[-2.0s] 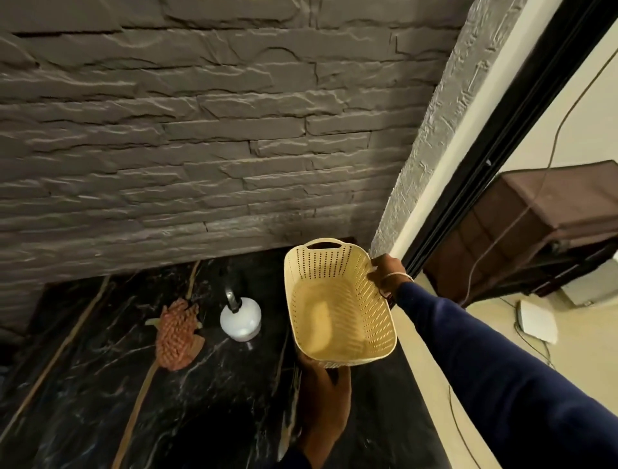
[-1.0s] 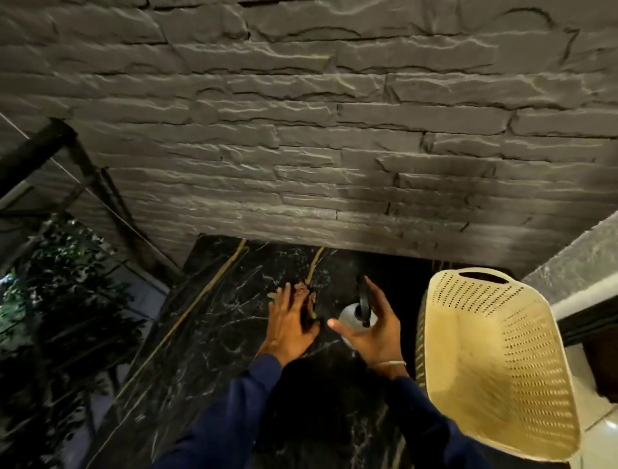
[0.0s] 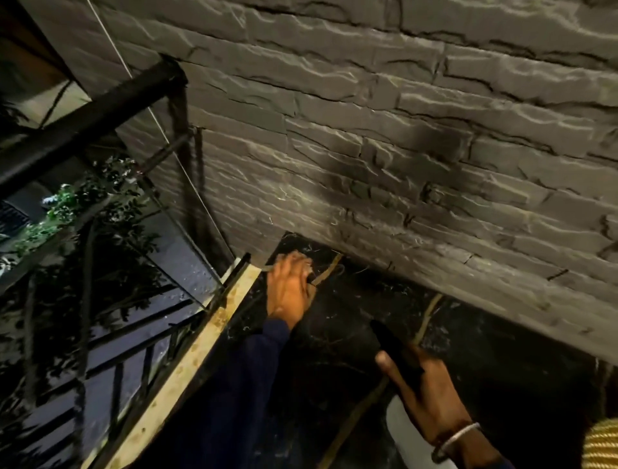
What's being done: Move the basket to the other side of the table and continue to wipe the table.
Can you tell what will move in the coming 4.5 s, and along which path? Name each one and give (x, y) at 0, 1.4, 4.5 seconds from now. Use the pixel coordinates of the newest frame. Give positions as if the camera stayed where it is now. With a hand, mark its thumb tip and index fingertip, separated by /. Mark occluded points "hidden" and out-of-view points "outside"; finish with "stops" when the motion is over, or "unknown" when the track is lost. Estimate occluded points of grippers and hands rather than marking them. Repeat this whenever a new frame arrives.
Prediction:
white spray bottle with black trigger: (413, 416) outside outside
reddish-brown cloth: (292, 271) (379, 404) outside
left hand: (305, 280)/(307, 259) (402, 445)/(401, 401) outside
right hand: (378, 355)/(370, 323) outside/(395, 447) outside

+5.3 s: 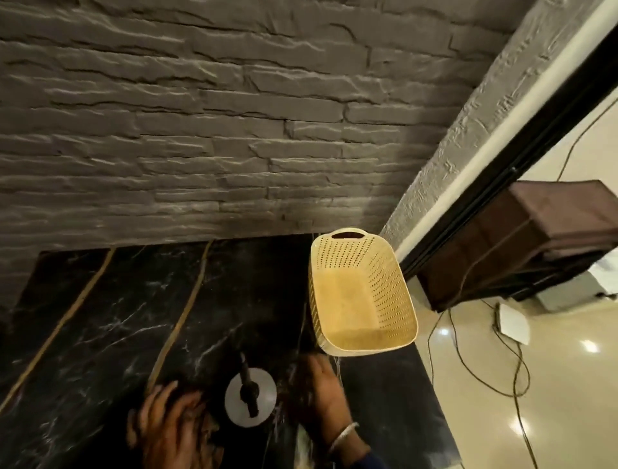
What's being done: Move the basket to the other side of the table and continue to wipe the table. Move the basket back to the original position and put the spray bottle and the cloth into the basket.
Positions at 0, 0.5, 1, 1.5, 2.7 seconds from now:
cream plastic basket: (359, 293) (348, 294) (339, 286) (207, 252) (156, 306)
left hand: (186, 407)/(187, 400) (331, 248)/(322, 233) (304, 237)/(316, 227) (121, 275)/(112, 263) (193, 454)/(167, 415)
right hand: (277, 384)/(288, 362) (371, 329)/(366, 339) (363, 328)/(361, 327) (268, 256)/(271, 267) (253, 425)/(242, 368)

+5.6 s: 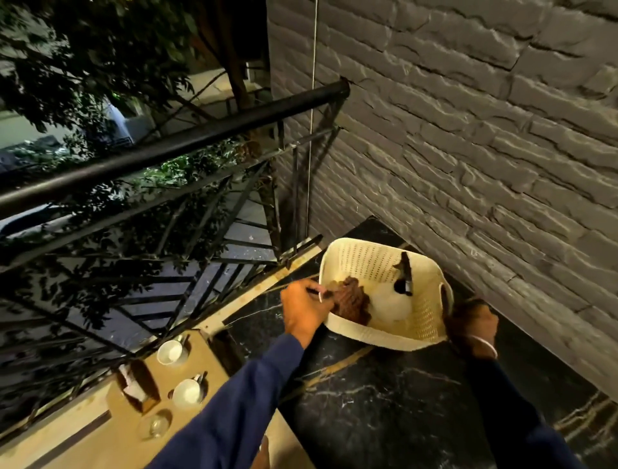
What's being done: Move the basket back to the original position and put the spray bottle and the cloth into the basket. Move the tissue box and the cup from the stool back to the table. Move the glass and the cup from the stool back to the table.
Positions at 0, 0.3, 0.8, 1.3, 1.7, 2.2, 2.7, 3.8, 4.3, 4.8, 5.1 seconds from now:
cream plastic basket: (383, 294) (322, 296) (317, 291) stops
brown tissue box: (137, 386) (137, 386) (137, 386) (130, 378) (125, 372) (119, 337) (266, 209) (497, 330) (509, 332) (491, 323) (491, 323)
white cup: (172, 353) (172, 353) (172, 353) (172, 353) (163, 355) (154, 333) (319, 217) (574, 367) (577, 369) (582, 375) (582, 375)
left hand: (332, 303)/(327, 295) (296, 349)/(292, 351) (252, 330)/(245, 340) (126, 348)/(117, 346) (143, 367)/(125, 379) (128, 346)/(105, 346) (261, 224)/(250, 194) (507, 323)/(515, 312) (519, 331)/(541, 299) (418, 253)/(427, 232) (239, 238)/(218, 205)

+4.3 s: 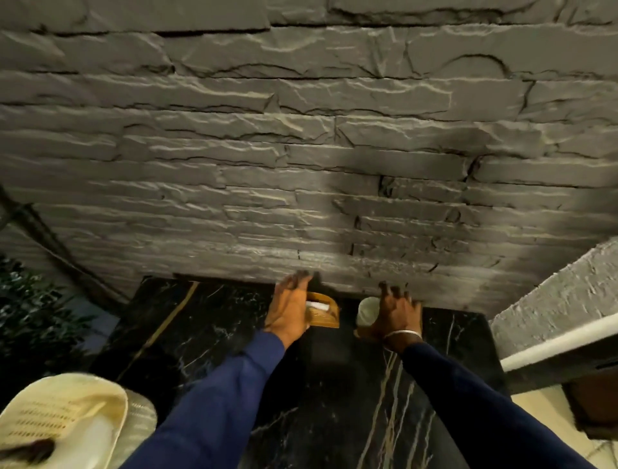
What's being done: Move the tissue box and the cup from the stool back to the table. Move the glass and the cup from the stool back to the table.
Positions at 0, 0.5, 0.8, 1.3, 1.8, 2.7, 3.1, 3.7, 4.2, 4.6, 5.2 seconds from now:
brown tissue box: (318, 310) (303, 312) stops
white cup: outside outside outside outside outside (179, 345) (426, 309) (473, 324) (467, 326) (470, 331) (517, 402)
small clear glass: outside outside outside outside outside outside (337, 324) (435, 324) (430, 321) (436, 326) (453, 395)
left hand: (308, 318)/(308, 273) (110, 355)/(113, 317) outside outside outside outside (364, 348)/(341, 320) (445, 344)/(429, 312) (437, 339)/(422, 321) (442, 353)/(426, 304) (370, 403)/(351, 344)
right hand: (356, 332)/(381, 287) (126, 378)/(143, 326) outside outside outside (144, 398)/(192, 323) (409, 328)/(436, 287) (462, 338)/(482, 306) (458, 342)/(472, 310) (458, 354)/(478, 311) outside/(467, 382)

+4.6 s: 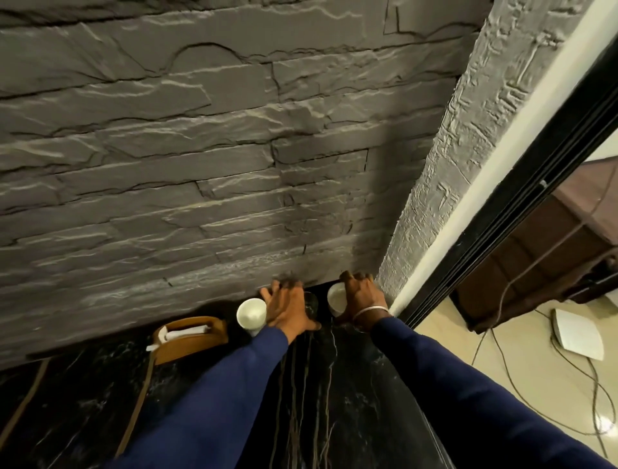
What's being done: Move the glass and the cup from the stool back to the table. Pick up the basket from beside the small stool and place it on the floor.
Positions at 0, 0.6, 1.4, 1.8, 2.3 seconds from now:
white cup: (338, 299) (334, 365) hidden hidden hidden
small clear glass: (309, 306) (286, 382) hidden hidden hidden
left hand: (320, 328)/(301, 287) (215, 425)/(189, 371) outside outside unknown
right hand: (334, 323)/(344, 277) outside/(307, 360) outside outside outside

